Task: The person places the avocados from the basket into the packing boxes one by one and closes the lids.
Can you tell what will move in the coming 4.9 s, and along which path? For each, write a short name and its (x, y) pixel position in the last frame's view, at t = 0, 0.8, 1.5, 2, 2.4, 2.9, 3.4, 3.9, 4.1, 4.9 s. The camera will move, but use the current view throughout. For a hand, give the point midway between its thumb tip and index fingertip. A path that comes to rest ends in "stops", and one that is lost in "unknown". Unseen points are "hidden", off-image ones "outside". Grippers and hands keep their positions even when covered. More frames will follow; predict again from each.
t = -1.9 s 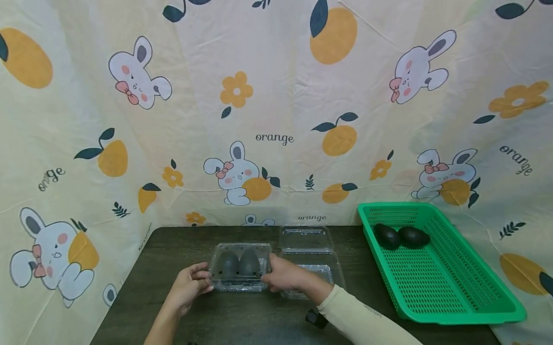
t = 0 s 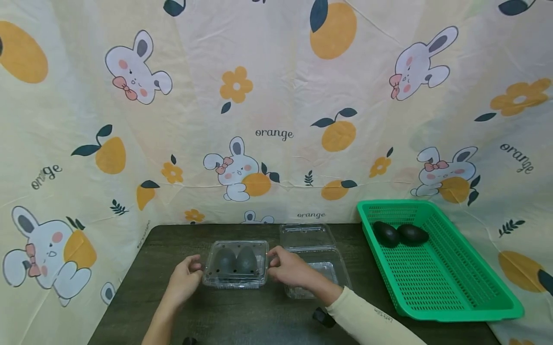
left hand: (200, 264) (243, 242) (276, 256) (284, 260) stops
right hand: (267, 264) (317, 241) (359, 230) (382, 223) (399, 219) (405, 223) (412, 229) (411, 231) (410, 231) (409, 235)

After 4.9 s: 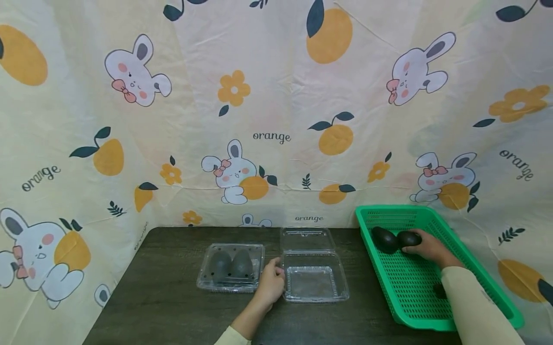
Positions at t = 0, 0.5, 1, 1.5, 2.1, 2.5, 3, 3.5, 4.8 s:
dark avocado: (410, 241) (412, 241) (416, 236) (404, 229) (384, 231) (364, 236) (342, 242) (322, 254) (301, 276)
right hand: (408, 241) (413, 239) (421, 230) (407, 223) (383, 224) (360, 231) (339, 238) (320, 250) (300, 270)

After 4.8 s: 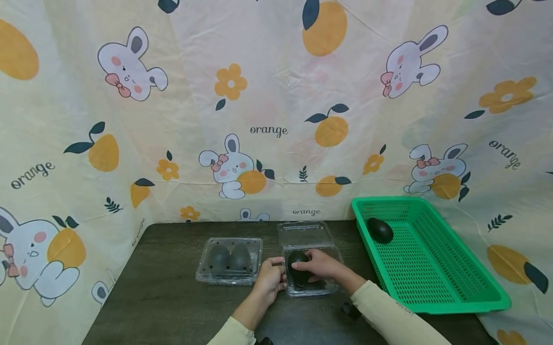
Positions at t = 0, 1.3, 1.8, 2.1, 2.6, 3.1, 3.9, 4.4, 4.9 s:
right hand: (298, 263) (327, 238) (351, 217) (370, 207) (383, 208) (388, 216) (380, 224) stops

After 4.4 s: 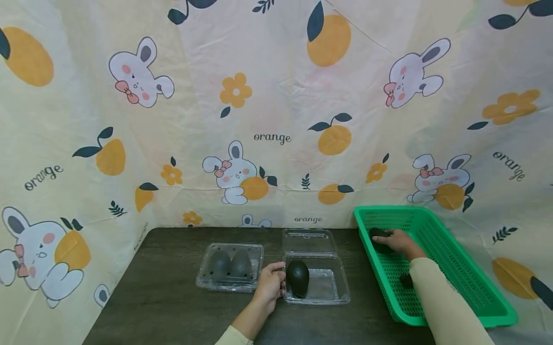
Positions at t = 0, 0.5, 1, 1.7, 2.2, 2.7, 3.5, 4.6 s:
dark avocado: (380, 240) (379, 240) (381, 238) (383, 227) (376, 224) (363, 229) (339, 249) (321, 274)
right hand: (382, 235) (381, 236) (383, 233) (385, 221) (378, 219) (363, 225) (336, 247) (318, 269)

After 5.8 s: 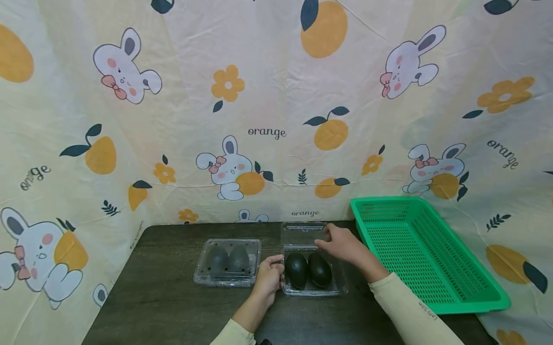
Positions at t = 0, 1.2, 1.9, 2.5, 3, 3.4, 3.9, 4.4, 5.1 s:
left hand: (283, 264) (283, 263) (283, 263) (283, 263) (282, 261) (282, 261) (277, 255) (283, 270) (284, 276)
right hand: (320, 239) (331, 226) (330, 224) (332, 211) (336, 211) (338, 229) (340, 247) (340, 258) (341, 265)

